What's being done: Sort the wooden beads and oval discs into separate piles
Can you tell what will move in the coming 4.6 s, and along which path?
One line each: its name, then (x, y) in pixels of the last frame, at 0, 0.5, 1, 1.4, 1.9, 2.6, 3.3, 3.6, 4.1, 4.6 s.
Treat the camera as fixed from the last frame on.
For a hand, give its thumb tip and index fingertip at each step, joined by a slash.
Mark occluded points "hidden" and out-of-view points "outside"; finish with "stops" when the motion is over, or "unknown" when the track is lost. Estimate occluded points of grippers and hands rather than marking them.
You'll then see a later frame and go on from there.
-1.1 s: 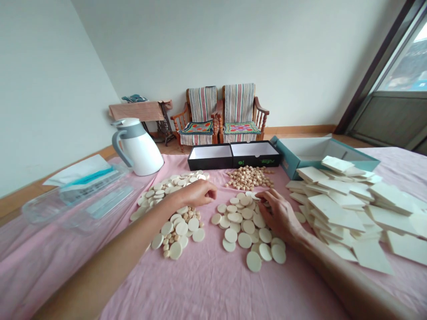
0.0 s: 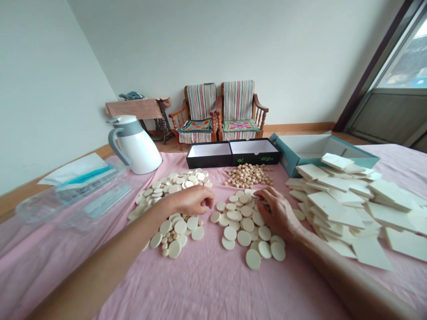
small wooden bead: hidden (200, 217) (205, 202) hidden hidden hidden hidden hidden hidden hidden
small wooden bead: hidden hidden hidden (201, 218) (216, 179) hidden hidden hidden hidden hidden
left hand: (202, 209)/(210, 211) (198, 218)/(201, 215) (207, 207)/(212, 208) (197, 222)/(202, 227) (210, 185)/(217, 185) (195, 198)/(198, 202) (200, 183)/(203, 186) (194, 192)/(199, 194) (209, 169)/(210, 170) (209, 174)/(205, 172)

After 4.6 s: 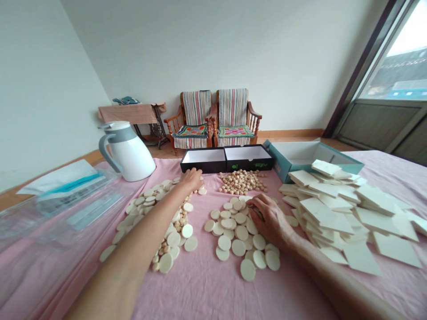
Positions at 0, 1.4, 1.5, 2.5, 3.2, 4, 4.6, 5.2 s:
cream oval wooden disc: hidden hidden hidden (201, 219) (201, 219) (201, 215) (233, 201) hidden
left hand: (203, 181)/(200, 178) (195, 213)/(195, 217) (193, 218)/(195, 220) (178, 226)/(181, 222) (178, 224)/(182, 221) stops
right hand: (252, 209)/(247, 208) (253, 211)/(247, 209) (253, 210)/(247, 208) (218, 201)/(212, 201) (214, 212)/(209, 212) (204, 220)/(194, 206) (224, 208)/(221, 212) (228, 190)/(224, 191)

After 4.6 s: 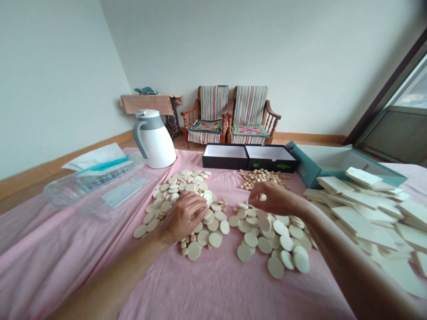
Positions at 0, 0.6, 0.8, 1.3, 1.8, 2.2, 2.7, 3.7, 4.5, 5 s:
small wooden bead: hidden hidden hidden hidden hidden (224, 208) (239, 194) hidden hidden hidden
right hand: (252, 202)/(249, 206) (254, 186)/(249, 187) (259, 178)/(254, 176) (228, 206)/(225, 206) (254, 181)/(246, 177) (231, 205)/(225, 206) (243, 195)/(236, 195) (249, 188)/(243, 183) (251, 188)/(243, 188) (218, 211)/(214, 212)

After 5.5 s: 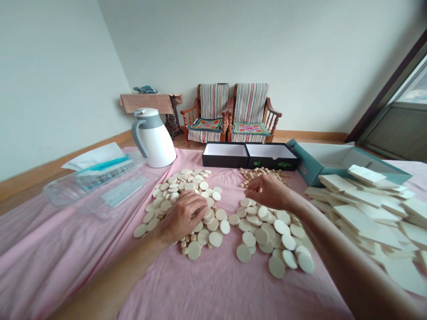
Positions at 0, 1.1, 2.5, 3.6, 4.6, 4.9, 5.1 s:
small wooden bead: hidden hidden hidden hidden (215, 212) (242, 181) hidden
left hand: (207, 209)/(210, 209) (200, 200)/(204, 199) (201, 202)/(204, 203) (208, 210)/(211, 210) (191, 196)/(193, 189) (189, 195)/(193, 188) (190, 196)/(195, 191)
right hand: (250, 193)/(249, 200) (210, 222)/(202, 209) (226, 224)/(216, 217) (226, 208)/(219, 208) (225, 215)/(218, 215) (248, 185)/(239, 180) (233, 214)/(224, 217)

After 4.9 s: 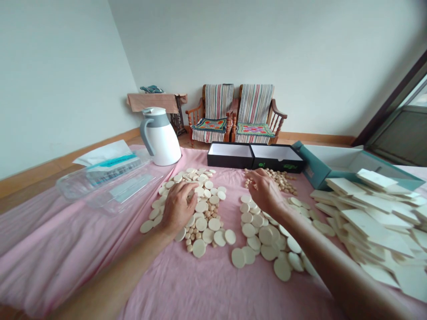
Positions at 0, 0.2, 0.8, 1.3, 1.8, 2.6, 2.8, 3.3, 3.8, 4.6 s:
small wooden bead: hidden hidden hidden (213, 213) (244, 182) hidden hidden hidden hidden hidden
cream oval wooden disc: hidden hidden hidden hidden hidden hidden hidden hidden (222, 211) (250, 212)
left hand: (195, 193)/(199, 186) (196, 194)/(201, 190) (197, 195)/(202, 193) stops
right hand: (253, 185)/(244, 180) (238, 213)/(229, 216) (243, 203)/(235, 202) (224, 220)/(215, 221) (248, 187)/(241, 184) (248, 191)/(241, 188) (241, 191)/(233, 185) (224, 212)/(219, 209) (246, 189)/(244, 195) (249, 219)/(243, 214)

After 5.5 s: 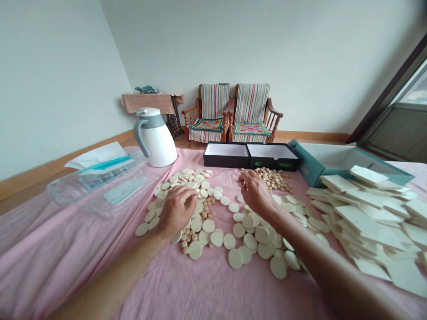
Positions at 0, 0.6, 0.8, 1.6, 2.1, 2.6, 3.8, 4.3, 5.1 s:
cream oval wooden disc: (218, 195) (218, 195) (218, 195) (211, 196) (243, 196) hidden hidden hidden hidden
left hand: (195, 198)/(199, 196) (195, 197)/(199, 197) (195, 197)/(199, 196) (193, 198)/(198, 196) (196, 198)/(200, 197) (194, 198)/(198, 197) (229, 177)/(235, 176) (206, 199)/(213, 205) (214, 196)/(218, 198)
right hand: (246, 187)/(238, 183) (220, 211)/(217, 214) (242, 188)/(237, 184) (219, 201)/(210, 193) (244, 202)/(234, 200) (218, 196)/(214, 193) (266, 210)/(260, 209) stops

